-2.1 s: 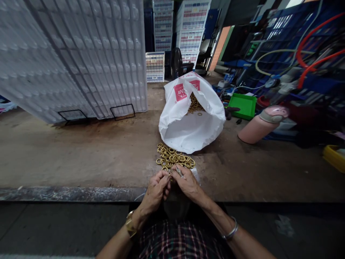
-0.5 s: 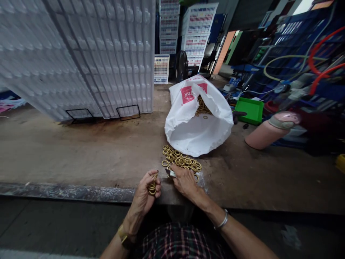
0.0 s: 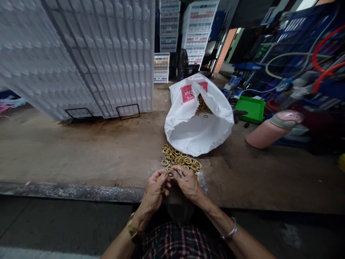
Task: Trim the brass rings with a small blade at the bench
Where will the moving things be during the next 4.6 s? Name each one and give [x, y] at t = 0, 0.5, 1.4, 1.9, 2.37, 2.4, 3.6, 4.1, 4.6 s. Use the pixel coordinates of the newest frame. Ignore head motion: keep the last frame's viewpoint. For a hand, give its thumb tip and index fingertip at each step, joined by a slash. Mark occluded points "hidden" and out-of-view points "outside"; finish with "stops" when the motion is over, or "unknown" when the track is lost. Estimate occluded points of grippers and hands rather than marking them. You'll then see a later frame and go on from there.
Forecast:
small blade with white handle: [181, 173] [181, 175] [175, 178] [177, 169] [168, 171] [168, 170] [184, 168] [183, 170] [184, 172]
handful of brass rings: [162, 189] hidden hidden [154, 189] [149, 187] [150, 187] hidden hidden hidden
brass ring: [170, 174] [171, 175] [171, 177] [157, 176] hidden hidden hidden hidden hidden
left hand: [167, 172]/[168, 174] [173, 177]/[173, 179] [172, 175]/[171, 181] [156, 174]/[157, 180] [151, 172]/[153, 176] [151, 171]/[153, 177] [174, 173]/[175, 176] [173, 175]/[173, 180] [176, 175]/[175, 182]
right hand: [172, 170]/[168, 172] [172, 171]/[176, 180] [179, 183]/[171, 179] [180, 172]/[175, 169] [174, 174]/[169, 167] [175, 174]/[169, 168] [175, 167]/[177, 172] [174, 168]/[175, 174] [176, 169]/[176, 176]

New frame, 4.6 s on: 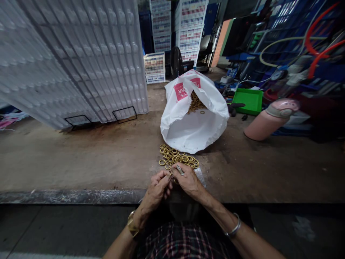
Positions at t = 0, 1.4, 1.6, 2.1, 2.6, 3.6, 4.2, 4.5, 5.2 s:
small blade with white handle: [180, 170] [174, 169] [174, 171] [175, 172] [159, 164] [181, 164] [184, 169] [184, 169] [177, 178]
handful of brass rings: hidden hidden hidden hidden [147, 193] [160, 180] [165, 181] hidden hidden
brass ring: [171, 175] [168, 175] [167, 174] [169, 182] hidden hidden hidden hidden hidden
left hand: [171, 174]/[171, 181] [168, 174]/[169, 181] [168, 175]/[169, 182] [167, 182]/[168, 188] [149, 179]/[151, 179] [169, 173]/[171, 166] [175, 176]/[177, 176] [176, 174]/[178, 178] [174, 173]/[172, 180]
right hand: [172, 168]/[172, 175] [182, 176]/[176, 174] [179, 177]/[172, 175] [181, 177]/[175, 175] [164, 164]/[161, 162] [175, 171]/[174, 170] [176, 169]/[179, 176] [177, 168]/[179, 176] [180, 181]/[175, 180]

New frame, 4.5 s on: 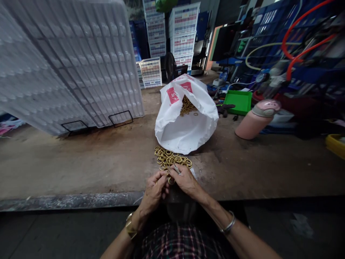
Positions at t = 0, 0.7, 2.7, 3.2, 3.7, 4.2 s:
small blade with white handle: [176, 169] [170, 179] [196, 171] [201, 173] [205, 171] [194, 163]
right hand: [169, 169]/[171, 176] [173, 181]/[169, 181] [200, 177]/[192, 169] [199, 171]/[194, 169] [200, 168]/[197, 166] [193, 163]/[190, 159]

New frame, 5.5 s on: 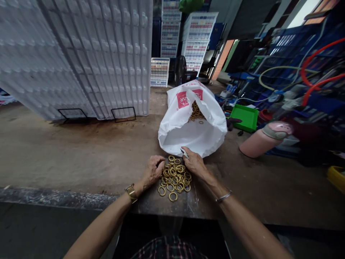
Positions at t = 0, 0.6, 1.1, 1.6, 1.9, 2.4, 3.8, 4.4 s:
small blade with white handle: [184, 153] [179, 156] [181, 159] [176, 170] [174, 177] [174, 178] [174, 173] [162, 195]
pile of brass rings: [175, 177] [176, 180] [168, 181] stops
brass ring: hidden hidden [173, 162] [166, 178] [167, 182] [165, 185] [160, 197] hidden
left hand: [164, 163]/[167, 162] [174, 164]/[176, 162] [164, 169]/[169, 163] [165, 183]/[168, 184] [168, 184]/[169, 188] [165, 186]/[165, 193] [154, 193]/[155, 202] [139, 188]/[140, 185]
right hand: [185, 156]/[181, 149] [179, 160]/[179, 157] [176, 160]/[175, 161] [167, 173]/[168, 179] [166, 177]/[172, 185] [165, 177]/[167, 186] [179, 181]/[172, 177] [166, 196]/[165, 193]

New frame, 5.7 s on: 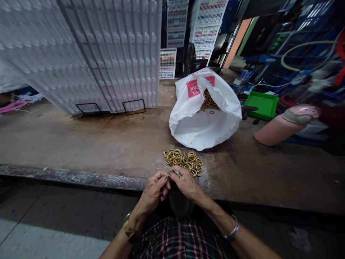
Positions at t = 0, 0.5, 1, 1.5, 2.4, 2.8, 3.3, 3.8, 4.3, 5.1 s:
small blade with white handle: [178, 174] [179, 174] [172, 178] [176, 169] [186, 155] [187, 158] [183, 165] [182, 166] [179, 171] [181, 156]
brass ring: [169, 176] [169, 175] [166, 177] [173, 186] hidden hidden hidden hidden hidden hidden
brass ring: hidden hidden hidden hidden hidden [177, 165] [174, 169] [173, 172] [170, 172] [168, 172]
left hand: [167, 175]/[168, 182] [166, 175]/[166, 181] [166, 174]/[165, 181] [170, 184]/[169, 192] [166, 167]/[165, 170] [175, 168]/[179, 165] [176, 169]/[176, 175] [173, 173]/[173, 179] [169, 172]/[169, 178] [166, 171]/[168, 180]
right hand: [171, 171]/[172, 178] [173, 172]/[169, 175] [176, 181]/[170, 180] [183, 173]/[176, 171] [180, 154]/[178, 157] [179, 163]/[178, 163] [175, 165]/[176, 169] [174, 167]/[174, 172] [176, 171]/[173, 176] [186, 161]/[181, 157]

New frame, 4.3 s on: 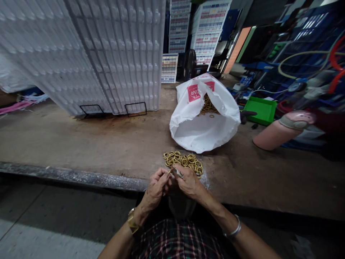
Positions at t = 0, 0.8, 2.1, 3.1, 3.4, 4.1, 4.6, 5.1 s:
small blade with white handle: [178, 173] [180, 158] [184, 157] [184, 156] [182, 156] [174, 163] [173, 161] [178, 150]
brass ring: hidden hidden [173, 158] [176, 157] [175, 157] [169, 159] [168, 158] [164, 163]
left hand: [169, 173]/[169, 179] [166, 172]/[167, 181] [173, 159]/[173, 163] [178, 158]/[176, 163] [175, 158]/[174, 164] [172, 157]/[172, 161] [172, 157]/[169, 163] [163, 158]/[164, 164]
right hand: [176, 173]/[173, 177] [185, 163]/[180, 159] [175, 155]/[174, 156] [176, 154]/[176, 161] [175, 154]/[175, 162] [180, 166]/[173, 165] [179, 160]/[175, 160] [180, 152]/[180, 151]

